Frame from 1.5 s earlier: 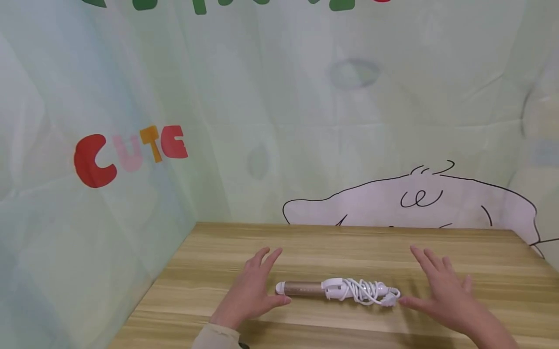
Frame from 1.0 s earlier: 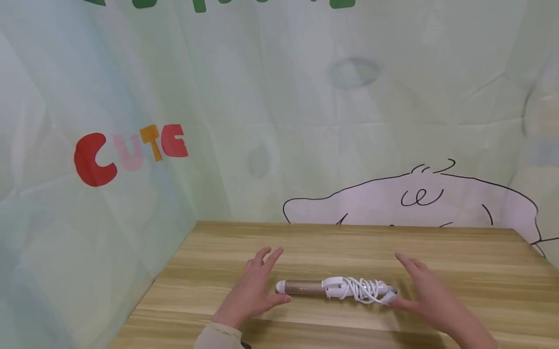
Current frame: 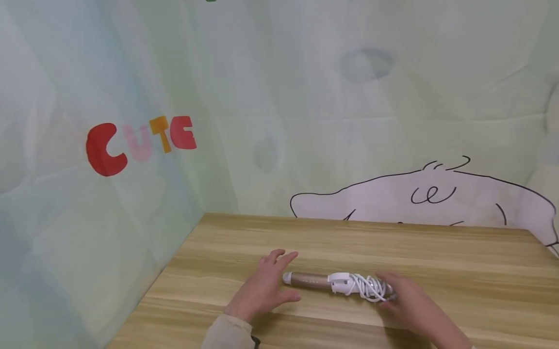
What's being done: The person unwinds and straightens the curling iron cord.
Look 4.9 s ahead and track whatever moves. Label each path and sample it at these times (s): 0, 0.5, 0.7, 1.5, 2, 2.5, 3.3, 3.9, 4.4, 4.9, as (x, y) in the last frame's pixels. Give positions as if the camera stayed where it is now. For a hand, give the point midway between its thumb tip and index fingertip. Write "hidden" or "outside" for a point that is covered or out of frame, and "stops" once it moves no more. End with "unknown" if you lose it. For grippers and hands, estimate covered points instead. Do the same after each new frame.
white and rose-gold curling iron with cord: (341, 284) (339, 285) (336, 284) (323, 281) (322, 278) (323, 275) (328, 276) (330, 279) (330, 275) (335, 265)
left hand: (288, 272) (289, 274) (290, 273) (298, 275) (301, 268) (307, 270) (308, 273) (312, 277) (315, 273) (314, 263)
right hand: (365, 288) (362, 293) (360, 291) (346, 286) (347, 281) (353, 278) (351, 276) (354, 278) (356, 268) (381, 248)

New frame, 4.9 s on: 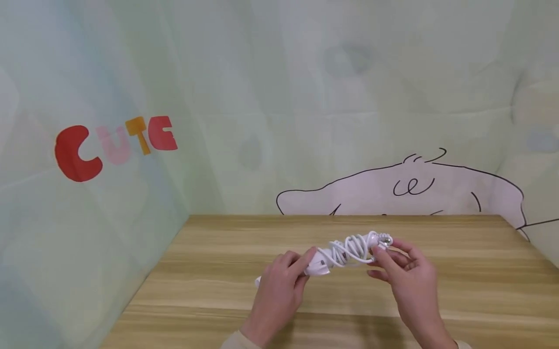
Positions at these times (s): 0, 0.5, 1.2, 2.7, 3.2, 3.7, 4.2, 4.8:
white and rose-gold curling iron with cord: (322, 261) (315, 256) (318, 270) (310, 268) (306, 259) (312, 279) (327, 305) (319, 266)
left hand: (302, 260) (294, 256) (299, 267) (295, 269) (287, 260) (293, 272) (310, 294) (306, 266)
right hand: (366, 241) (350, 249) (337, 302) (367, 292) (340, 264) (346, 281) (360, 263) (328, 296)

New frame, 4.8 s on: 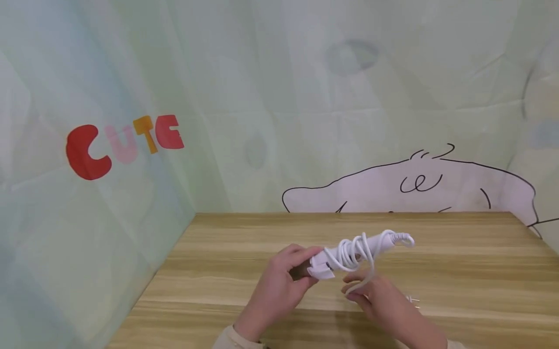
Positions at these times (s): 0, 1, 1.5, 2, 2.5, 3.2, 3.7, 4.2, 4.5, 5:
white and rose-gold curling iron with cord: (325, 264) (317, 276) (328, 320) (328, 278) (321, 264) (314, 279) (330, 316) (322, 263) stops
left hand: (312, 263) (297, 268) (312, 305) (320, 279) (306, 263) (293, 269) (319, 305) (312, 265) (306, 263) (304, 264)
right hand: (334, 293) (349, 270) (364, 265) (345, 291) (325, 291) (341, 279) (362, 265) (347, 302) (347, 305) (321, 286)

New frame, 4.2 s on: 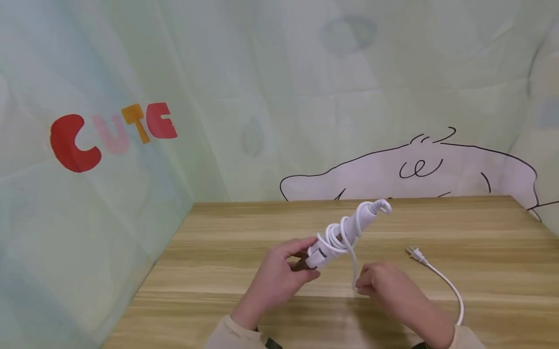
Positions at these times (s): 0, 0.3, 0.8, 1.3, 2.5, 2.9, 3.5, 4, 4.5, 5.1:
white and rose-gold curling iron with cord: (321, 253) (319, 252) (321, 254) (312, 255) (324, 318) (317, 251) (320, 253) (324, 256) (318, 266) (333, 333)
left hand: (310, 255) (305, 253) (303, 254) (292, 254) (318, 312) (311, 257) (309, 257) (313, 256) (297, 263) (320, 323)
right hand: (346, 291) (347, 293) (320, 276) (333, 279) (355, 265) (347, 278) (322, 279) (320, 280) (341, 279) (365, 251)

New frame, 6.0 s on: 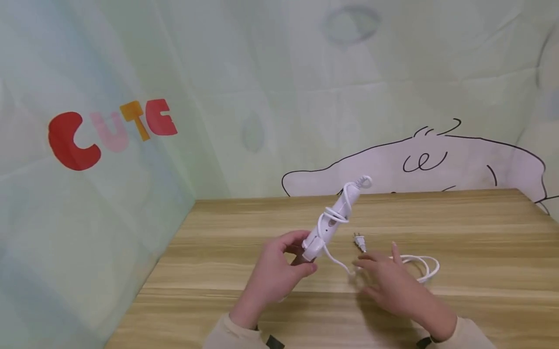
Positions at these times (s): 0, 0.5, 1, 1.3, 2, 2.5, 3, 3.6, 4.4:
white and rose-gold curling iron with cord: (315, 242) (312, 239) (314, 246) (316, 259) (335, 337) (313, 241) (319, 244) (316, 247) (321, 311)
left hand: (305, 249) (296, 245) (296, 251) (293, 258) (324, 324) (306, 249) (305, 246) (297, 249) (304, 298)
right hand: (342, 276) (336, 266) (344, 270) (341, 277) (359, 254) (339, 305) (321, 278) (340, 277) (356, 263)

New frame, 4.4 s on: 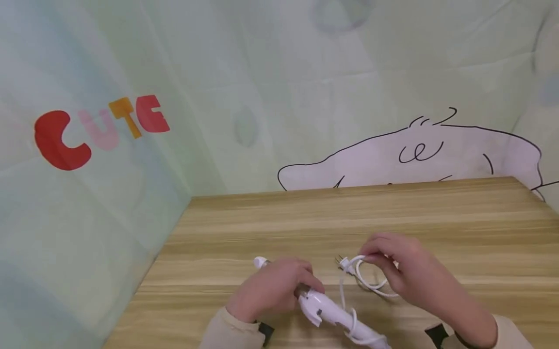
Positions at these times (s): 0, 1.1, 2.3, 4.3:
white and rose-gold curling iron with cord: (317, 305) (314, 237) (339, 328) (331, 263)
left hand: (301, 292) (303, 241) (325, 311) (319, 266)
right hand: (351, 256) (318, 272) (349, 253) (328, 277)

